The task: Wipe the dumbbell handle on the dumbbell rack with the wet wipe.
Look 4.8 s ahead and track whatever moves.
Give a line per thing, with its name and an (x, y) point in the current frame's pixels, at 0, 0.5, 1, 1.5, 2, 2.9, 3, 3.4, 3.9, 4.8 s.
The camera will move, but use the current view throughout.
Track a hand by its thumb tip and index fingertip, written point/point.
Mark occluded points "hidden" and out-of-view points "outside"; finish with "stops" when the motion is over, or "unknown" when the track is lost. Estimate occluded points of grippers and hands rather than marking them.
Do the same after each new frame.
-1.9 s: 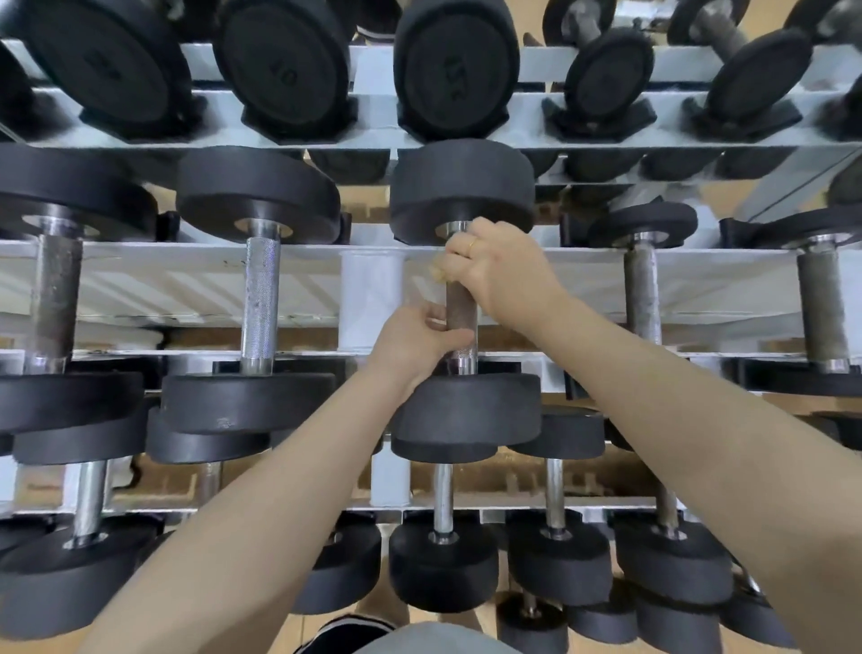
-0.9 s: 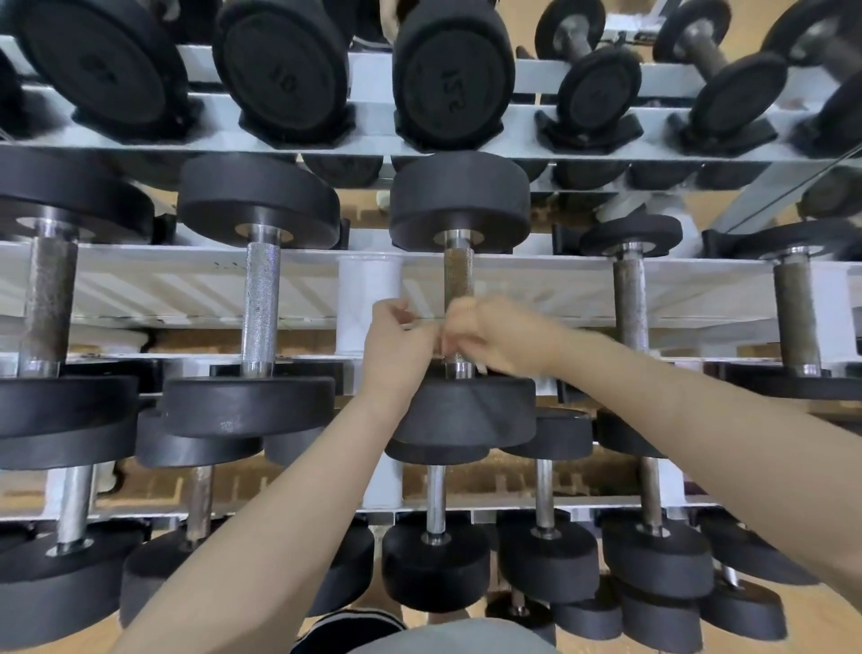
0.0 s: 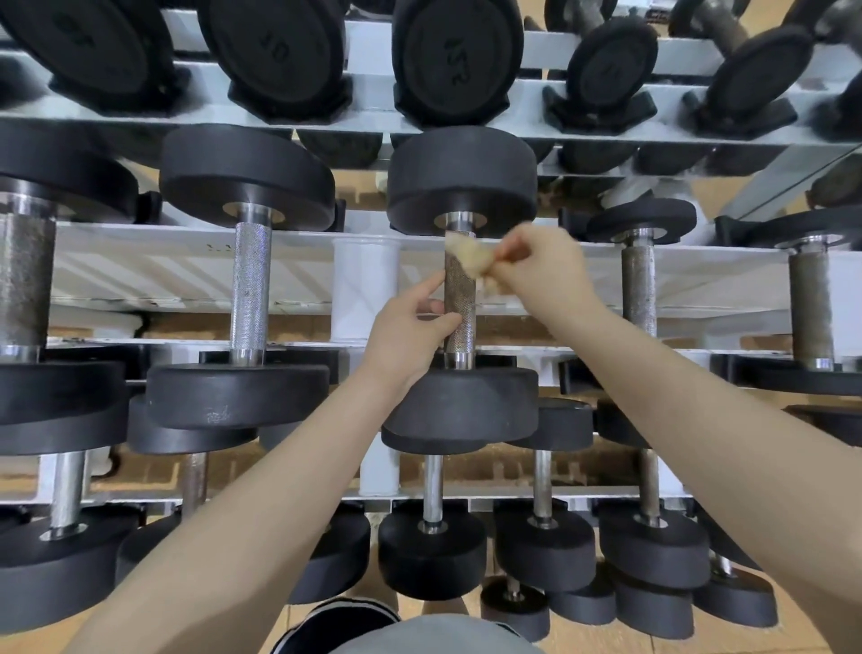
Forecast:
stained crumpled wet wipe: (471, 255) (476, 251) (480, 247) (485, 243) (487, 259) hidden hidden hidden (472, 297) (492, 249)
left hand: (458, 313)/(453, 261) (390, 295)/(391, 272) (388, 287)/(405, 277) (451, 299)/(431, 250) (452, 311)/(453, 257) (393, 283)/(394, 269) (392, 282)/(396, 271) (386, 276)/(413, 279) (409, 272)/(416, 255) (462, 314)/(450, 248)
right hand: (493, 265)/(487, 267) (449, 349)/(441, 359) (450, 292)/(442, 304) (489, 271)/(476, 261) (488, 276)/(485, 274) (455, 274)/(446, 275) (449, 292)/(438, 294) (453, 245)/(443, 255) (506, 263)/(475, 269) (493, 249)/(492, 239)

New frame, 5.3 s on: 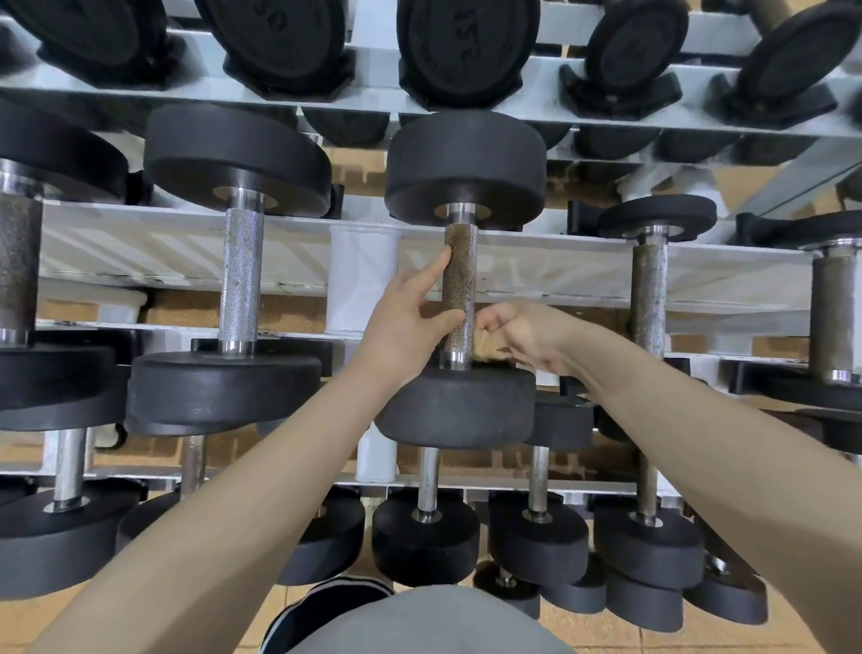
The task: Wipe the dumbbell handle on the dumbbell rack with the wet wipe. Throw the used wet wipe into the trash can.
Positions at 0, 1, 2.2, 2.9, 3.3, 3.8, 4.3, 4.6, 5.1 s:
stained crumpled wet wipe: (489, 345) hidden (512, 317) outside outside outside outside outside outside
left hand: (465, 315)/(455, 245) (426, 319)/(435, 268) (434, 295)/(452, 268) outside outside outside outside outside outside
right hand: (494, 355)/(468, 351) (464, 269)/(448, 272) (525, 296)/(510, 277) outside outside outside outside outside outside

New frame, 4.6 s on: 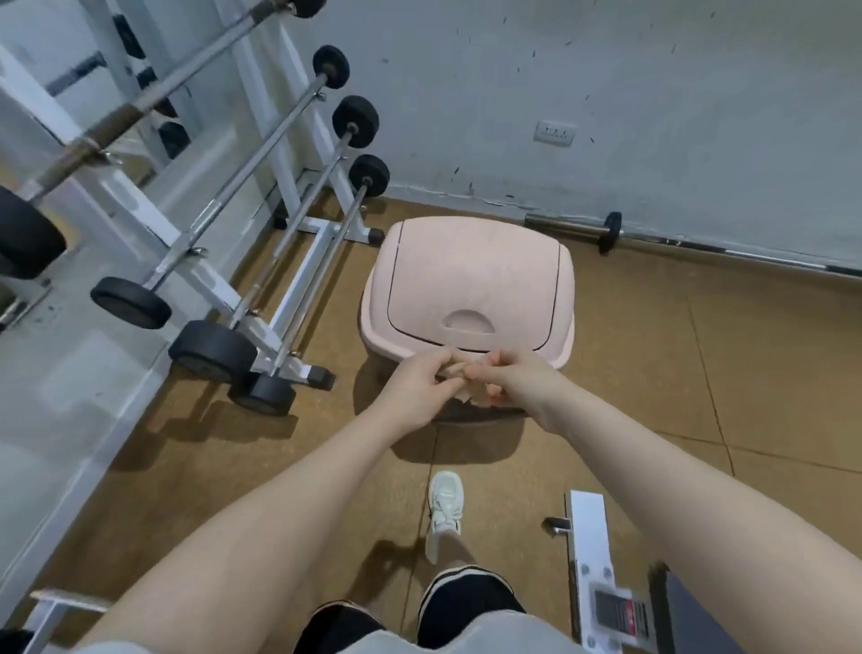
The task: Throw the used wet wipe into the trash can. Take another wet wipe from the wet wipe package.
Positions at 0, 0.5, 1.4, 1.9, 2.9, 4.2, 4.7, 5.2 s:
stained crumpled wet wipe: (461, 376) (486, 303) hidden hidden hidden hidden hidden hidden
pink trash can swing lid: (474, 283) (479, 266) (467, 239) hidden hidden hidden hidden hidden
left hand: (462, 378)/(475, 365) (440, 316)/(442, 313) (304, 359)/(295, 343) outside unknown
right hand: (457, 370)/(480, 372) (495, 299)/(493, 297) (338, 332)/(334, 334) outside unknown

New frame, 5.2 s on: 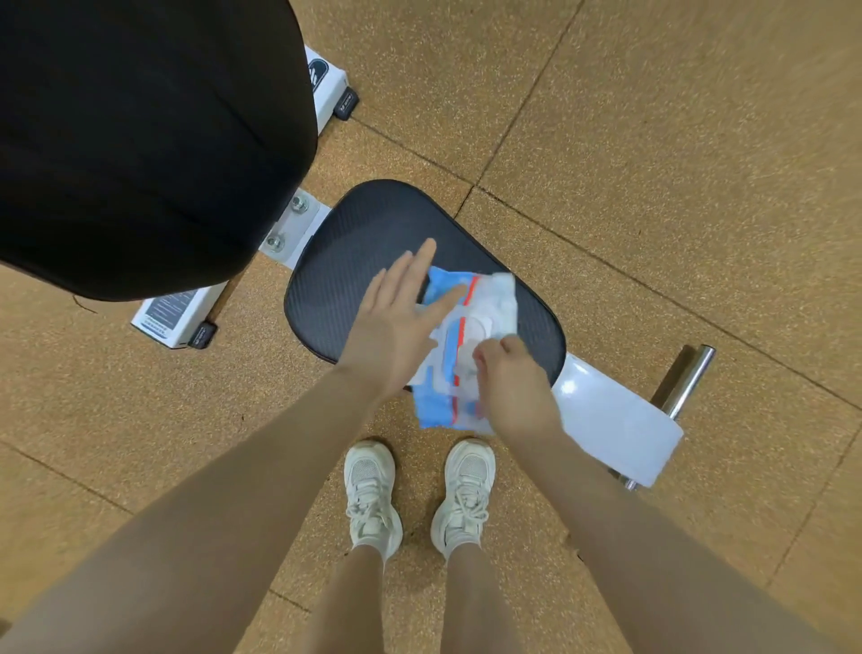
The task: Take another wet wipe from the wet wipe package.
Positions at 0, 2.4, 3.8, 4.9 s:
white wet wipe: hidden (492, 330) (566, 336) hidden
left hand: (427, 331)/(456, 271) (419, 310)/(441, 293) (438, 353)/(471, 311) unknown
right hand: (492, 361)/(485, 350) (502, 323)/(505, 329) (578, 307)/(586, 320) unknown

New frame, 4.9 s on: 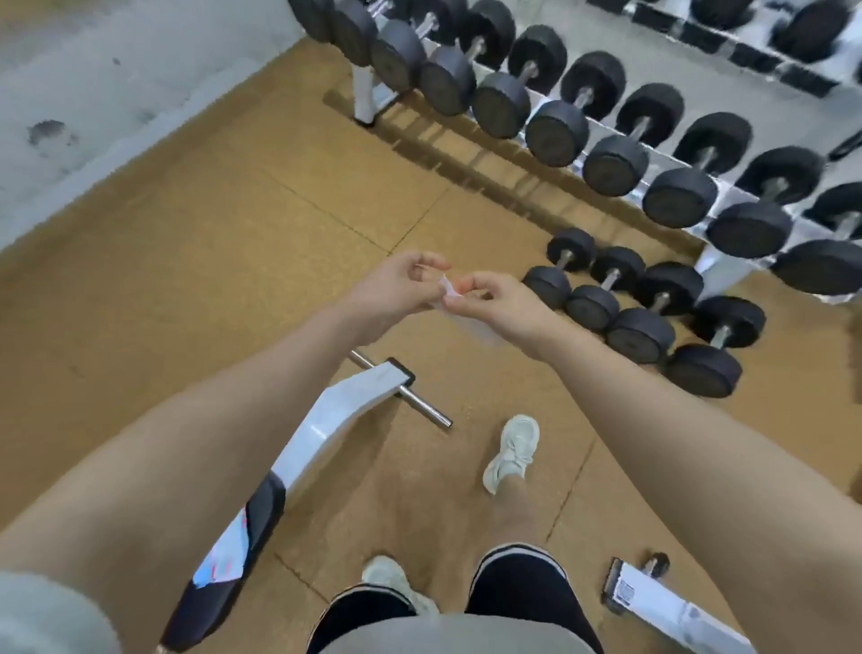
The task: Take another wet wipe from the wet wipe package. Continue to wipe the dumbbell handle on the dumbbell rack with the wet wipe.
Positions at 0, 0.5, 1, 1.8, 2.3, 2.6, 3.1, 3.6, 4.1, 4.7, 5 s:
white wet wipe: (461, 302) (746, 167) (789, 13) (759, 15) outside outside outside outside outside outside outside
left hand: (442, 293)/(449, 270) (700, 154)/(697, 163) (754, 6)/(771, 8) outside outside outside outside outside outside outside outside
right hand: (438, 297)/(445, 300) (790, 132)/(765, 146) outside (785, 2)/(788, 0) outside outside outside outside outside outside outside

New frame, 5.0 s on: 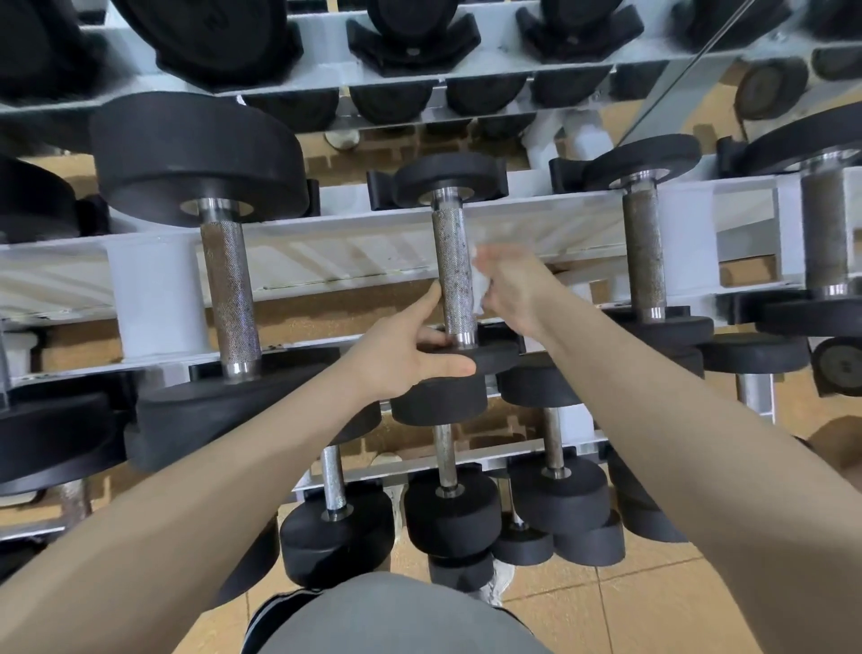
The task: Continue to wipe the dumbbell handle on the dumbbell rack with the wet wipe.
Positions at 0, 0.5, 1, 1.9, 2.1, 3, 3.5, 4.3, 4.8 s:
white wet wipe: (480, 285) (474, 249) (410, 195) (457, 249) (450, 319) (433, 229) (453, 292) (552, 305) (741, 289)
left hand: (475, 362)/(441, 272) (476, 360)/(442, 270) (479, 360)/(443, 284) (476, 360)/(426, 318) (476, 358)/(426, 292) (484, 358)/(442, 274) (480, 357)/(410, 273) (474, 350)/(416, 268) (680, 350)/(653, 295)
right hand: (467, 257)/(451, 264) (463, 249)/(445, 226) (463, 217)/(424, 191) (462, 305)/(454, 312) (482, 316)/(446, 318) (469, 241)/(431, 224) (512, 296)/(454, 292) (585, 300)/(543, 291) (766, 304)/(741, 264)

